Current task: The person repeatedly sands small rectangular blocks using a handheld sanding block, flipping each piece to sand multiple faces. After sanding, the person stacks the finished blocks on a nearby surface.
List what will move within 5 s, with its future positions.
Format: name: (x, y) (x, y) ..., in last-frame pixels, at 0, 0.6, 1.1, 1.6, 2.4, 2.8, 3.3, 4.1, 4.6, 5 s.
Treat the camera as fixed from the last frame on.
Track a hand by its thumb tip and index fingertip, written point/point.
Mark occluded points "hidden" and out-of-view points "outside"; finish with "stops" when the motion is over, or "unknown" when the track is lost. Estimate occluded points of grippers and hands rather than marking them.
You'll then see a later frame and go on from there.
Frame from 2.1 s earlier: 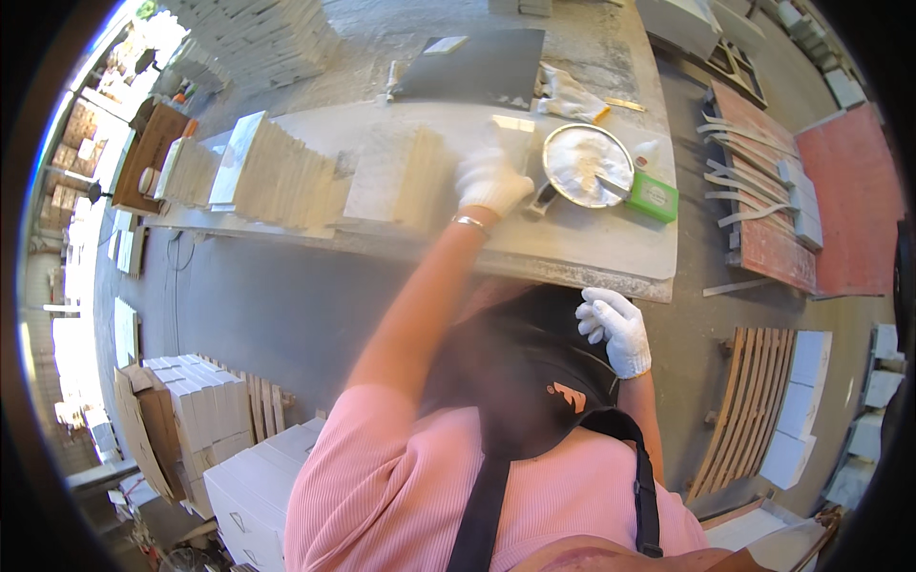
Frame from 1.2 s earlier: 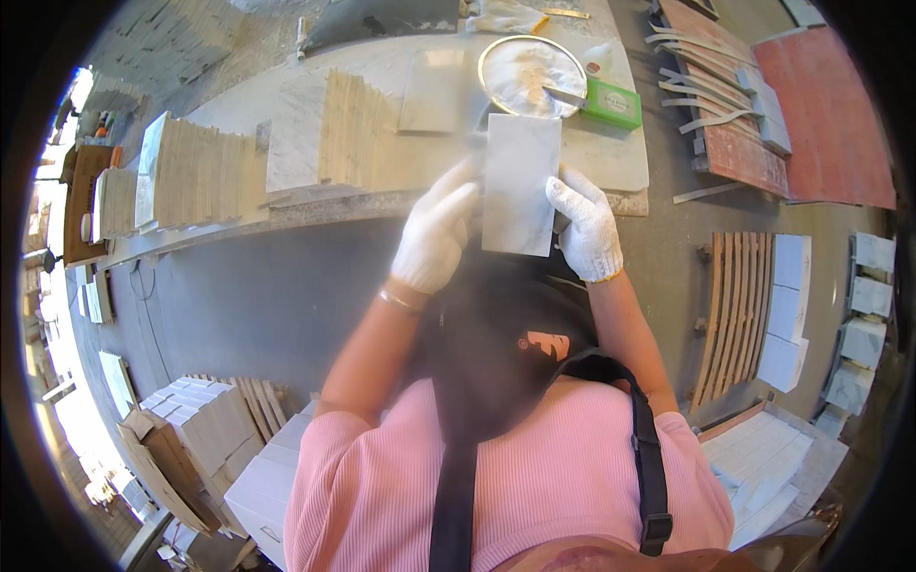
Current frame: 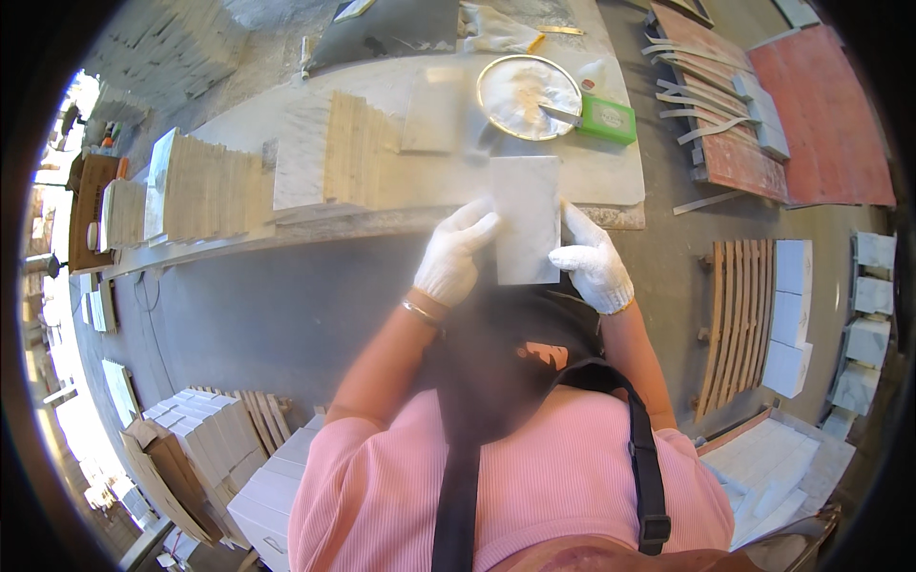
white marble tile: (525, 220) (476, 184) (303, 145) (296, 148) stops
white marble tile: (434, 110) (434, 110) (434, 110) (434, 110) (445, 92) (508, 139) (530, 214) (536, 221) (549, 221) (574, 214)
left hand: (495, 216)/(505, 197) (432, 187)/(444, 163) (271, 138)/(275, 123) (427, 144)/(402, 117) (462, 113)/(397, 96) (514, 195)/(419, 128) (487, 200)/(493, 177) (497, 202)/(509, 183) (512, 217)/(512, 186) (540, 277)/(529, 211)
right hand: (560, 259)/(542, 196) (551, 263)/(529, 204) (557, 254)/(539, 205) (555, 248)/(539, 206) (567, 253)/(553, 215) (548, 191)/(535, 158) (566, 206)/(539, 192) (577, 205)/(539, 197) (588, 206)/(554, 193) (613, 207)/(581, 185)

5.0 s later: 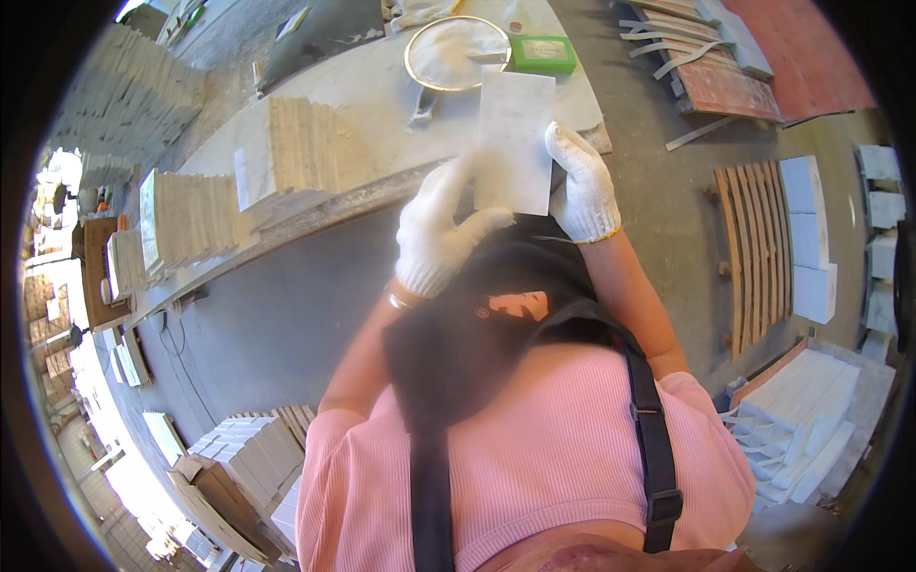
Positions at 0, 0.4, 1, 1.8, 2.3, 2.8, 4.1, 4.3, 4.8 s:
white marble tile: (515, 144) (542, 147) (488, 156) (484, 157) (487, 158) (474, 152) (496, 161) (501, 169) (505, 177)
left hand: (500, 217)/(470, 153) (457, 166)/(461, 144) (459, 156)/(471, 148) (456, 155)/(465, 144) (455, 158)/(463, 145) (446, 159)/(455, 147) (483, 176)/(494, 172) (491, 183)/(498, 177) (503, 199)/(508, 176)
right hand: (555, 128)/(520, 118) (577, 133)/(543, 124) (576, 129)/(529, 127) (556, 175)/(528, 138) (547, 180)/(532, 137) (520, 220)/(501, 175) (544, 176)/(552, 139) (577, 147)/(587, 119) (497, 169)/(516, 96)

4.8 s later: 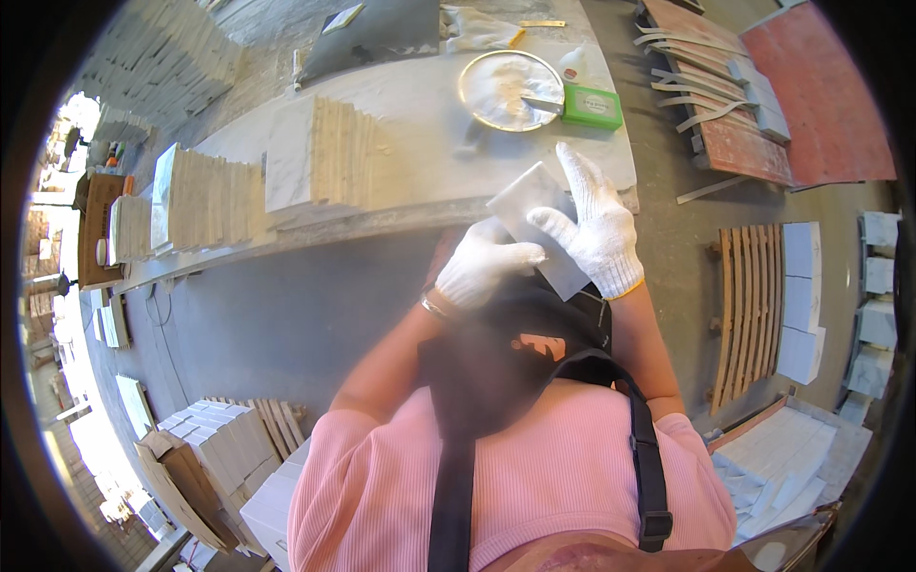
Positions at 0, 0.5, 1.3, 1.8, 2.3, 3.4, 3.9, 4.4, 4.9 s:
white marble tile: (544, 229) (453, 173) (291, 140) (318, 137) hidden hidden hidden hidden hidden
thick stack of marble tiles: (303, 157) (303, 157) (303, 157) (303, 157) (317, 133) (337, 182) (353, 192) (344, 177) (337, 143)
left hand: (539, 251)/(544, 226) (429, 183)/(432, 133) (331, 135)/(282, 105) (339, 143)/(283, 96) (344, 148)/(288, 119) (328, 219)/(342, 205) (333, 224)/(334, 214) (315, 193)/(321, 197) (312, 186)/(270, 163)
right hand: (536, 218)/(567, 149) (586, 248)/(606, 187) (549, 242)/(562, 187) (485, 207)/(481, 147) (303, 99)/(321, 72) (341, 156)/(335, 124) (363, 144)/(357, 136) (368, 140)/(366, 116) (377, 135)/(365, 83)

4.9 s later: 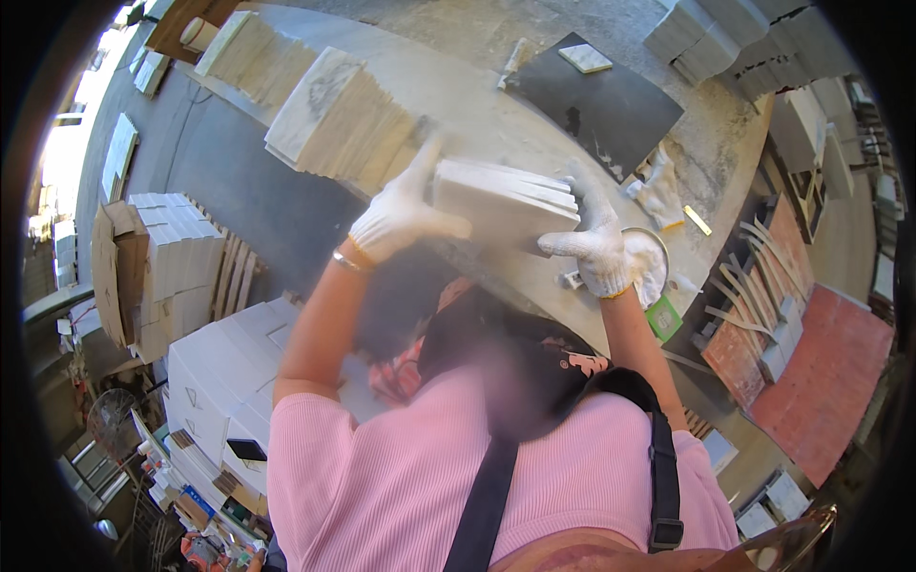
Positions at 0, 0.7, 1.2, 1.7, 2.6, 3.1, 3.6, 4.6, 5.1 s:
thick stack of marble tiles: (504, 204) (501, 202) (501, 203) (492, 189) (721, 24) (719, 19) (717, 19) (706, 34) (707, 33)
left hand: (463, 231)/(433, 146) (464, 230)/(453, 141) (469, 221)/(455, 152) (455, 221)/(456, 150) outside outside/(703, 1) outside (681, 25)/(666, 13) (680, 23)/(666, 14)
right hand: (539, 246)/(562, 169) (503, 243)/(564, 179) (504, 238)/(554, 183) (506, 225)/(537, 184) (743, 47)/(733, 43) (746, 35)/(739, 33) (747, 30)/(739, 34) (722, 76)/(731, 67) (722, 69)/(732, 67)

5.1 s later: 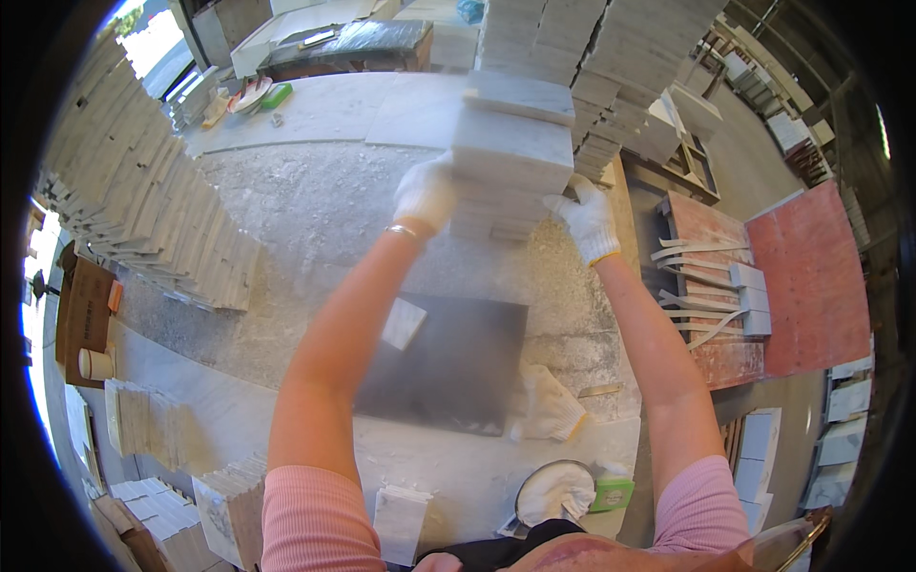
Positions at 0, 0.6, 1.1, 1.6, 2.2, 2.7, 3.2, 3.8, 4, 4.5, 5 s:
small stack of marble tiles: (401, 525) (401, 525) (401, 525) (401, 525) (401, 525) (389, 516) (396, 530) (502, 182) (519, 125) stops
left hand: (474, 180)/(457, 174) (448, 131)/(441, 107) (449, 136)/(450, 105) (323, 258)/(343, 223) (368, 550)/(345, 535) (397, 535)/(394, 530) (387, 555)/(381, 540) (438, 176)/(431, 172) (474, 119)/(462, 123) (485, 128)/(463, 118) (466, 160)/(467, 79)
right hand: (546, 197)/(556, 178) (571, 147)/(580, 138) (562, 139)/(577, 133) (569, 235)/(572, 200) (408, 483)/(394, 450) (419, 498)/(401, 476) (419, 512)/(398, 487) (571, 191)/(553, 164) (565, 132)/(562, 130) (558, 146)/(561, 137) (558, 169)/(587, 117)

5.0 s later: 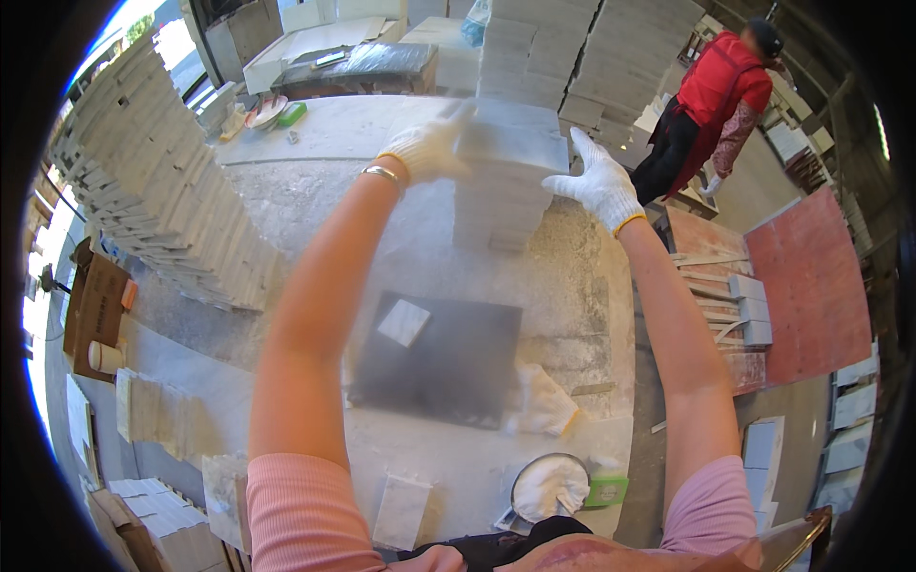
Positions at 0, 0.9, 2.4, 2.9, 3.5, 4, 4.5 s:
white marble tile: (512, 139) (512, 137) (402, 103) (464, 81) (466, 80) (404, 111) (376, 203)
left hand: (465, 177)/(467, 105) (470, 177)/(451, 114) (372, 131)/(391, 124) (436, 105)/(439, 101) (429, 100)/(430, 99) (357, 136)/(377, 130) (314, 221)/(340, 211)
right hand: (547, 184)/(574, 137) (541, 174)/(545, 116) (600, 122)/(576, 128) (590, 109)/(567, 116) (541, 122)/(557, 89) (506, 170)/(499, 131) (495, 208)/(493, 152)

